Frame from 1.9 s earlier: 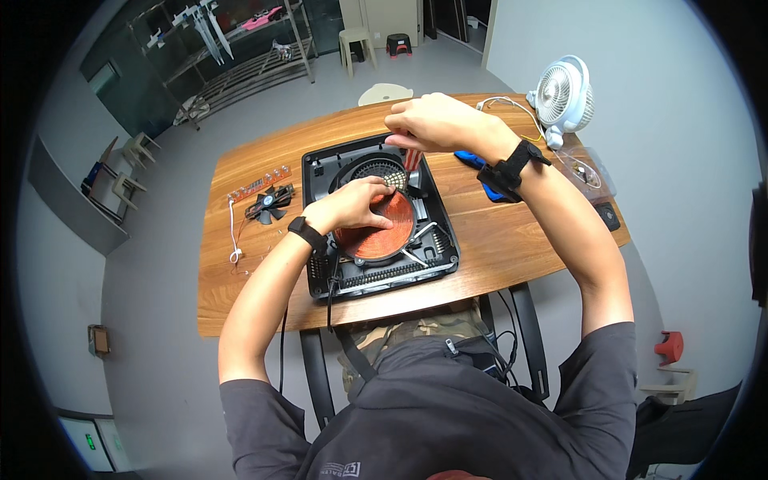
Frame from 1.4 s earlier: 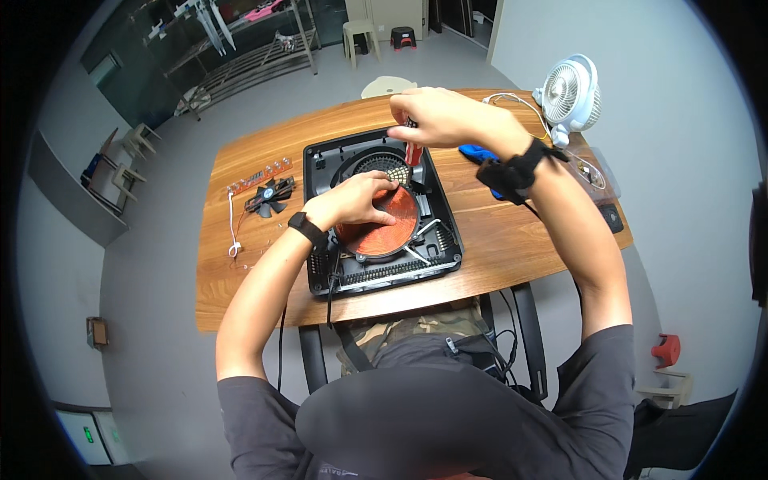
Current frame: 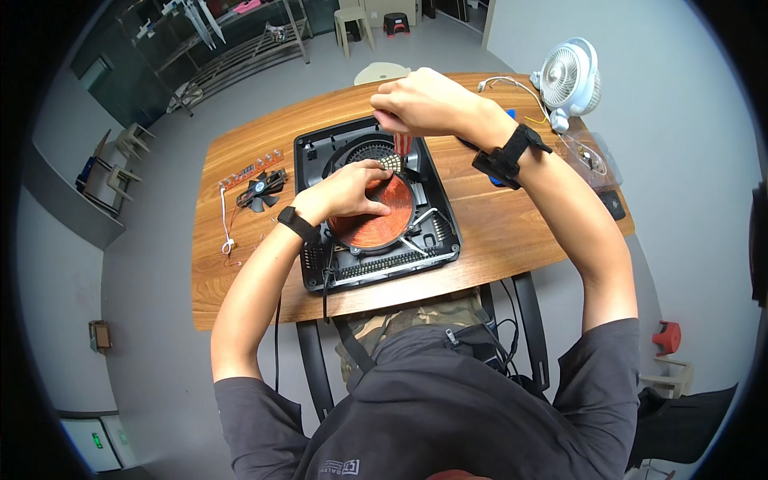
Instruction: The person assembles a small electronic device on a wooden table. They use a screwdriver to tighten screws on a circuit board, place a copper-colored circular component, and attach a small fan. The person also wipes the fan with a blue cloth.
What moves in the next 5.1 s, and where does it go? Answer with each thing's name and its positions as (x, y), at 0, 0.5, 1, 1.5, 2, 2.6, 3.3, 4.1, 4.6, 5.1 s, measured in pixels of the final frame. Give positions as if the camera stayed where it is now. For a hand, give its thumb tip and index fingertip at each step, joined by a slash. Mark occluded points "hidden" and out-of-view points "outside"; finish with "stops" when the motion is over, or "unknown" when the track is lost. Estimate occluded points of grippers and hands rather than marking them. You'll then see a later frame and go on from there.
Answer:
red-handled screwdriver: (402, 143) (402, 139) (406, 141) (405, 115) (468, 117) (462, 144) (458, 181) (464, 193) stops
blue cloth: (498, 156) (498, 156) (498, 156) (498, 156) (498, 156) (498, 156) (498, 156) (498, 140) (498, 127) (427, 190)
small black cooling fan: (260, 190) (260, 190) (260, 190) (260, 190) (260, 190) (265, 193) (269, 186) (266, 186) (255, 159) (343, 177)
left hand: (385, 214)/(387, 173) (385, 214)/(386, 173) (386, 215)/(387, 172) (384, 213)/(386, 173) (385, 212)/(390, 171) (272, 182)/(270, 164) (261, 203)/(260, 183) (253, 199)/(256, 181) (249, 174)/(249, 151) (325, 194)/(335, 157)
right hand: (378, 116)/(392, 109) (380, 116)/(404, 107) (389, 129)/(412, 110) (407, 109)/(418, 89) (469, 112)/(484, 101) (465, 138)/(480, 133) (456, 195)/(470, 184) (493, 160)/(492, 131) (473, 121)/(476, 90) (391, 146)/(392, 101)

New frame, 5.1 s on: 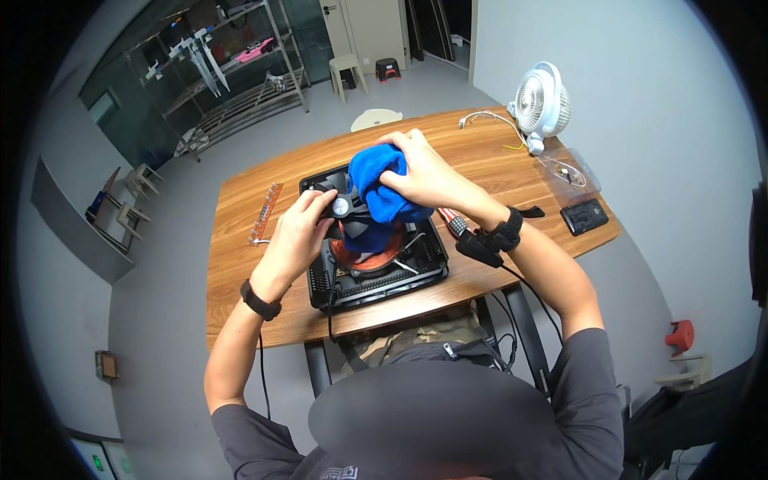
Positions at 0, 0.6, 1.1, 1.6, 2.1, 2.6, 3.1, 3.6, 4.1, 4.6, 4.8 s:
blue cloth: (384, 190) (377, 224) (340, 206) (341, 187) (382, 207) (385, 217) (387, 207) (382, 205) (375, 208) (370, 184) (363, 170)
small black cooling fan: (342, 206) (346, 217) (321, 194) (329, 165) (354, 199) (352, 214) (356, 208) (350, 208) (350, 209) (315, 188) (313, 172)
left hand: (328, 223)/(335, 192) (331, 231)/(341, 202) (302, 214)/(301, 183) (294, 222)/(280, 184) (344, 218)/(344, 174) (338, 227)/(341, 199) (342, 221)/(343, 195) (337, 219)/(339, 192) (334, 221)/(338, 193) (307, 201)/(300, 179) (306, 189)/(294, 170)
right hand: (380, 181)/(379, 143) (364, 218)/(357, 181) (358, 187)/(354, 152) (364, 162)/(366, 135) (381, 200)/(378, 163) (374, 211)/(369, 174) (374, 205)/(369, 164) (364, 194)/(366, 167) (360, 204)/(354, 170) (357, 163)/(360, 144) (355, 146)/(362, 129)

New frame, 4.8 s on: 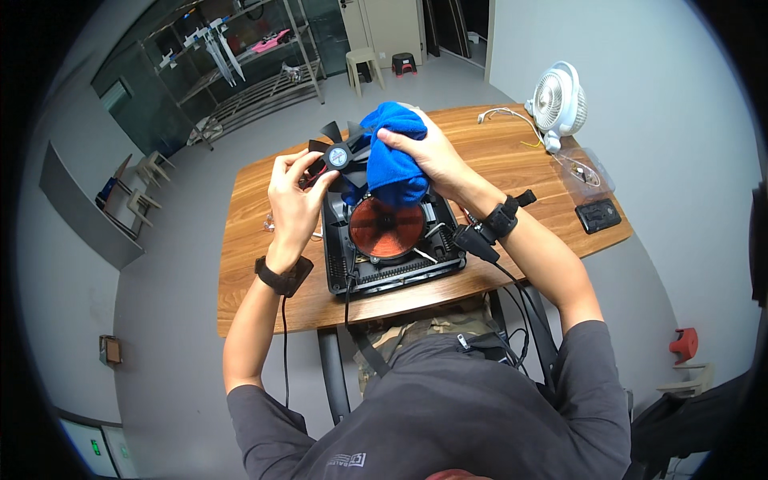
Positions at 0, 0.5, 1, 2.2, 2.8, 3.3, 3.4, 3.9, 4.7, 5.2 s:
blue cloth: (394, 154) (381, 151) (393, 170) (394, 199) (410, 165) (399, 181) (401, 186) stops
small black cooling fan: (338, 156) (347, 149) (362, 176) (363, 201) (344, 174) (363, 175) (366, 180) (371, 181) (360, 169) (362, 166)
left hand: (329, 173)/(318, 154) (349, 169)/(331, 157) (362, 182)/(335, 168) (366, 203)/(354, 190) (343, 174)/(337, 167) (361, 175)/(360, 174) (364, 181)/(362, 180) (367, 183)/(364, 178) (352, 171)/(361, 171) (354, 171)/(359, 171)
right hand: (382, 132)/(388, 117) (363, 148)/(372, 118) (373, 166)/(379, 137) (378, 205)/(379, 166) (396, 157)/(407, 129) (376, 182)/(382, 146) (380, 186)/(385, 150) (388, 185)/(393, 151) (385, 180)/(392, 141) (385, 179)/(394, 145)

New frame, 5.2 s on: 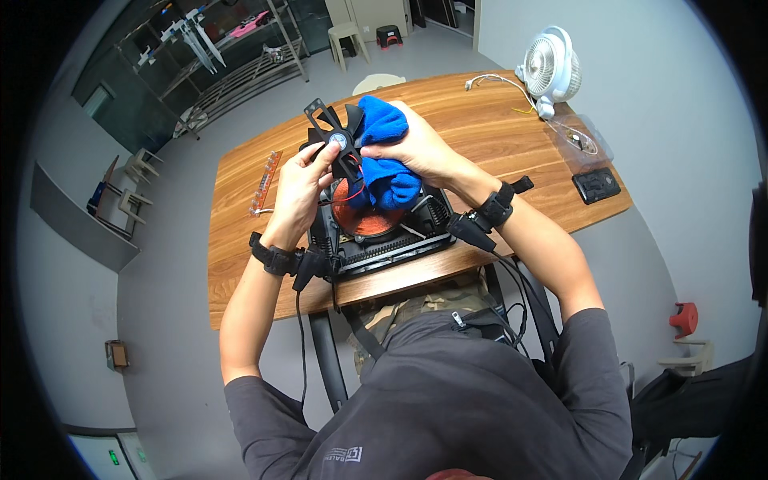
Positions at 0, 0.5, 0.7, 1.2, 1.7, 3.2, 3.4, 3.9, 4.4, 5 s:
blue cloth: (385, 156) (473, 87) (493, 106) (499, 139) stops
small black cooling fan: (338, 140) (332, 154) (345, 162) (349, 172) (360, 169) (368, 149) (372, 153) (375, 158) stops
left hand: (331, 146)/(337, 146) (329, 156)/(333, 160) (343, 162)/(344, 167) (346, 173)/(346, 177) (357, 173)/(350, 170) (342, 173)/(339, 151) (340, 176)/(337, 165) stops
right hand: (362, 152)/(371, 116) (462, 81)/(474, 51) (486, 99)/(492, 75) (485, 152)/(483, 122) (451, 126)/(436, 98) (392, 146)/(387, 133) (398, 150)/(392, 137) (401, 158)/(394, 144) (400, 161)/(395, 147) (407, 162)/(394, 150)

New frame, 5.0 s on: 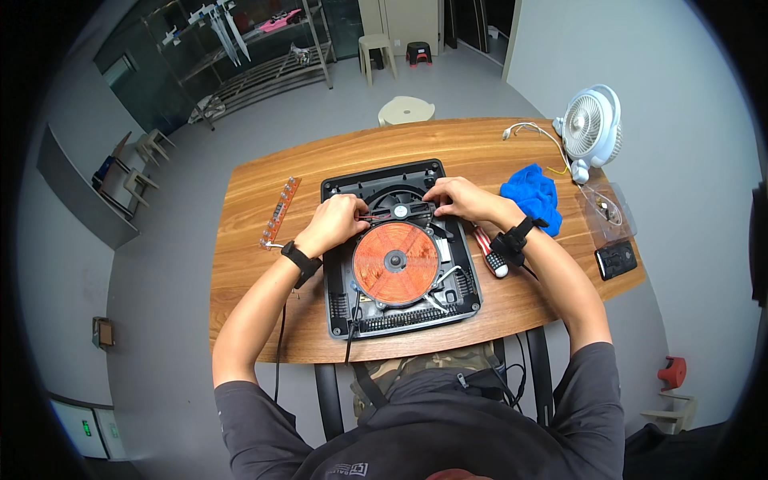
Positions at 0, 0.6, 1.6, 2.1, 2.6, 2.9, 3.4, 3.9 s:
left hand: (365, 225)/(363, 212) (365, 226)/(363, 212) (353, 221)/(357, 204) (313, 258)/(313, 252) (310, 284)/(310, 278) (311, 271)/(310, 270) (341, 273)/(338, 274) (346, 279)/(344, 277)

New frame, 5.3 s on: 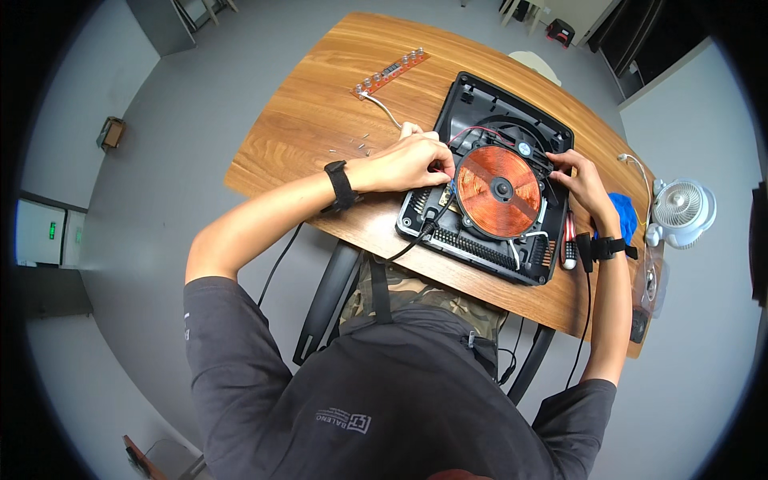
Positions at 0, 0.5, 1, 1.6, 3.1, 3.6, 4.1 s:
left hand: (447, 182)/(443, 177) (445, 186)/(442, 180) (442, 189)/(437, 182) (439, 145)/(439, 141) (440, 148)/(443, 141) (438, 151)/(441, 142) (399, 110)/(402, 104)

